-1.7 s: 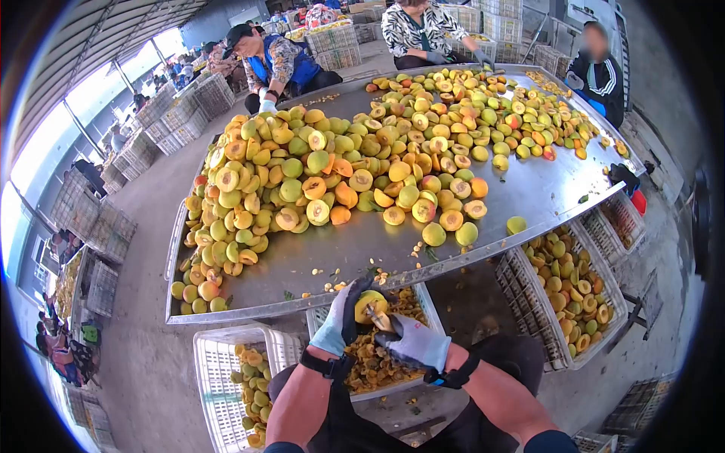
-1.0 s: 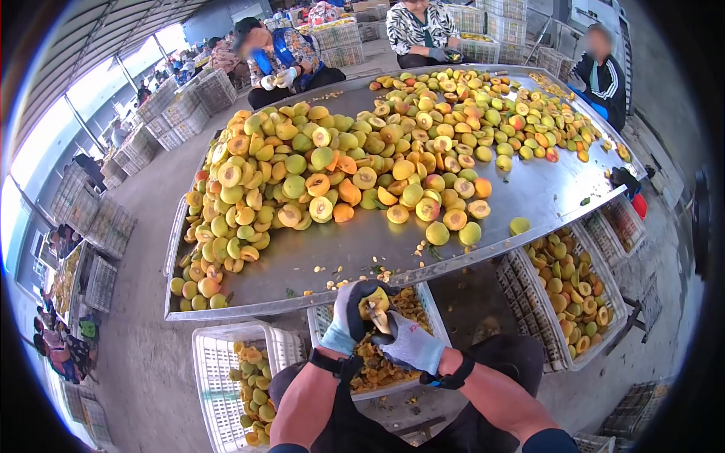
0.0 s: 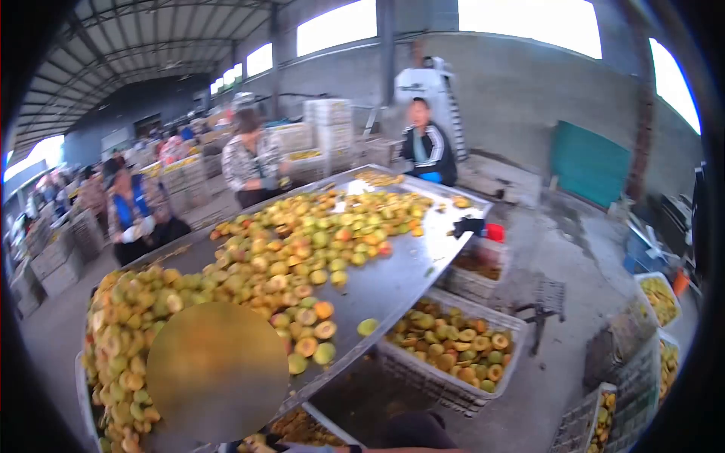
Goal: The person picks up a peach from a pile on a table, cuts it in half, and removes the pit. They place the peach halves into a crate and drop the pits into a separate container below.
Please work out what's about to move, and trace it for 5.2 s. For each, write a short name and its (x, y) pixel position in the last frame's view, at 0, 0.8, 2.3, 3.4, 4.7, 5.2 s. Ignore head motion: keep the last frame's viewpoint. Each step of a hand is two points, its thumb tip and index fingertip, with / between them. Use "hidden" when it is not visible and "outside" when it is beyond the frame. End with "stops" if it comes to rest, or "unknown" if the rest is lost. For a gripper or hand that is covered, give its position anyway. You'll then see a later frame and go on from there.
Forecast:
yellow-green peach half: (254, 444) hidden (263, 439) (261, 441) outside hidden
left hand: (229, 428)/(243, 421) (246, 436)/(251, 428) (256, 428)/(266, 425) (267, 439)/(260, 425) outside (186, 388)/(190, 398)
right hand: outside outside outside (300, 450)/(298, 435) (301, 452)/(295, 436) outside/(300, 449)

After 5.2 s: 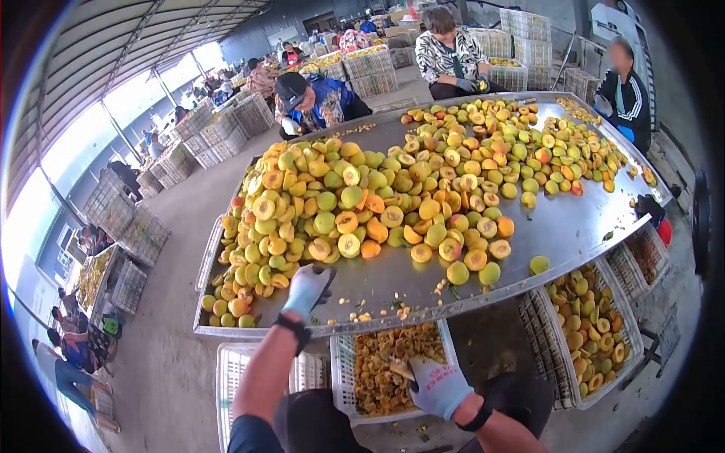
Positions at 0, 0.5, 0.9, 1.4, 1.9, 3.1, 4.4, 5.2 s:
small pitting knife: (402, 369) (419, 356) (414, 348) (415, 337) (399, 345) (395, 350) (403, 347) (411, 349)
yellow-green peach half: (349, 245) (359, 274) (371, 309) (389, 319) (385, 329) (382, 339) (395, 323) (409, 329)
left hand: (332, 267)/(330, 278) (359, 249)/(348, 252) (361, 297)/(383, 296) (404, 332)/(397, 309) (394, 329)/(398, 313) (396, 340)/(395, 330) (386, 320)/(398, 299) (402, 320)/(408, 319)
right hand: (412, 381)/(415, 370) (429, 378)/(433, 356) (409, 361)/(418, 343) (408, 351)/(414, 343) (397, 358)/(407, 350) (391, 369)/(400, 357) (401, 357)/(398, 365) (401, 365)/(406, 355)

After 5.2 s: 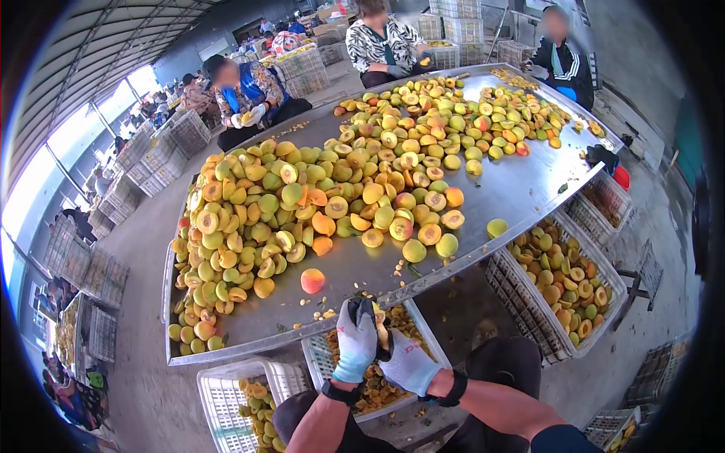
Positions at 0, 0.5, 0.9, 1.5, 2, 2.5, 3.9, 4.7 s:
small pitting knife: (383, 335) (383, 332) (389, 343) (404, 345) (385, 370) (407, 377) (396, 351) (345, 346)
yellow-green peach half: (375, 315) (340, 325) (358, 335) (374, 345) (360, 389) (381, 357) hidden hidden
red-orange peach half: (313, 281) (313, 281) (313, 281) (313, 281) (313, 281) (313, 281) (307, 272) (322, 340)
left hand: (365, 307)/(371, 306) (333, 310)/(344, 310) (371, 339)/(363, 325) (385, 336)/(381, 328) (362, 371)/(377, 358) (370, 358)/(375, 345) (308, 266)/(313, 265) (338, 336)/(329, 323)
right hand: (377, 354)/(379, 343) (405, 344)/(400, 329) (407, 355)/(404, 346) (422, 351)/(417, 341) (389, 389)/(387, 393) (412, 373)/(403, 402) (398, 363)/(401, 352) (357, 358)/(359, 344)

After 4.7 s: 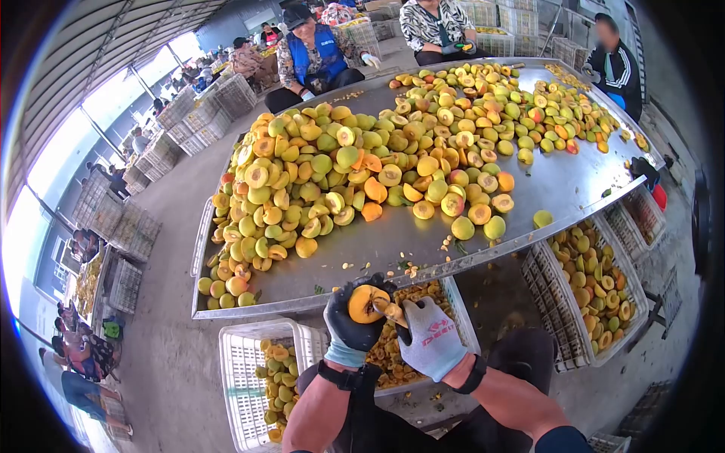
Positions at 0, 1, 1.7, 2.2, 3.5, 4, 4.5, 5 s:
small pitting knife: (392, 311) (391, 320) (389, 322) (386, 320) (392, 320) (389, 320) (401, 321) (412, 329)
red-orange peach half: (367, 304) (376, 308) (376, 307) (375, 307) (386, 299) (379, 300) (393, 306) (402, 318)
left hand: (385, 301)/(378, 286) (396, 312)/(391, 298) (397, 313)/(382, 298) (379, 298)/(378, 297) (387, 290)/(389, 288) (379, 288)/(383, 290) (404, 308)/(398, 293) (408, 327)/(411, 305)
right hand: (402, 325)/(407, 310) (404, 335)/(406, 323) (402, 337)/(399, 325) (398, 333)/(399, 327) (390, 341)/(391, 326) (387, 341)/(390, 327) (407, 337)/(406, 325) (424, 346)/(420, 334)

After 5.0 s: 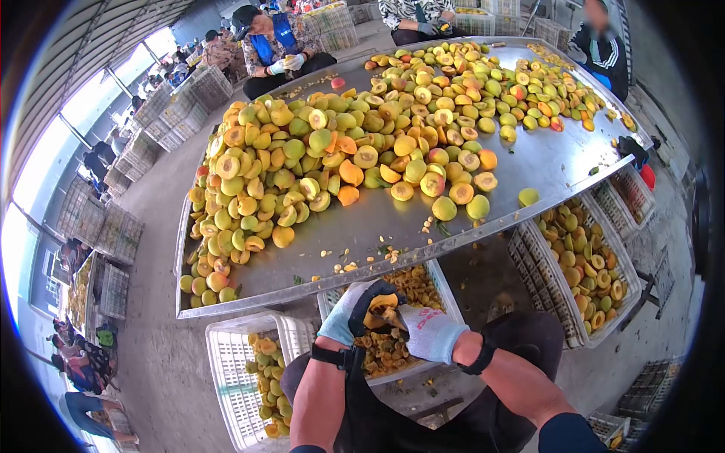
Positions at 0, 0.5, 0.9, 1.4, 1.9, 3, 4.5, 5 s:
small pitting knife: (394, 318) (410, 316) (406, 324) (425, 332) (449, 290) (393, 292) (380, 304) (376, 313)
red-orange peach half: (382, 308) (351, 303) (249, 372) hidden hidden (276, 388) stops
yellow peach half: (402, 190) (402, 190) (402, 190) (402, 191) (396, 222) (376, 280) (367, 290) (367, 294)
left hand: (390, 316)/(392, 293) (369, 320)/(358, 286) (251, 341)/(235, 332) (409, 189)/(388, 199) (397, 222)/(396, 212) (387, 290)/(383, 266) (377, 286)/(382, 281) (361, 284)/(372, 283)
right hand: (408, 335)/(404, 322) (419, 333)/(417, 310) (429, 333)/(422, 325) (446, 336)/(441, 325) (454, 306)/(458, 287) (395, 312)/(403, 306) (385, 327)/(385, 314) (381, 336)/(375, 325)

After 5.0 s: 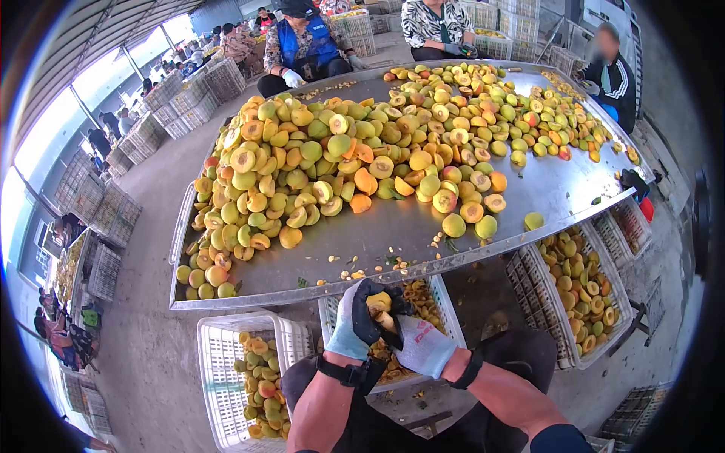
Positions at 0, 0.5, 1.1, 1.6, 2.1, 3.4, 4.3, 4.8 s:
small pitting knife: (386, 322) (398, 321) (392, 321) (394, 327) (388, 321) (408, 342) (420, 316) (442, 281)
yellow peach half: hidden hidden hidden hidden hidden hidden (276, 251) (420, 295)
left hand: (374, 291)/(385, 292) (394, 287)/(409, 279) (389, 286)/(396, 287) (376, 293)/(396, 292) (367, 278)/(385, 277) (249, 280)/(233, 273) (272, 245)/(282, 245) (415, 285)/(416, 268)
right hand: (390, 344)/(384, 333) (393, 342)/(394, 330) (392, 343)/(391, 327) (390, 349)/(390, 338) (399, 343)/(400, 331) (418, 351)/(421, 339) (421, 333)/(422, 317) (442, 286)/(432, 292)

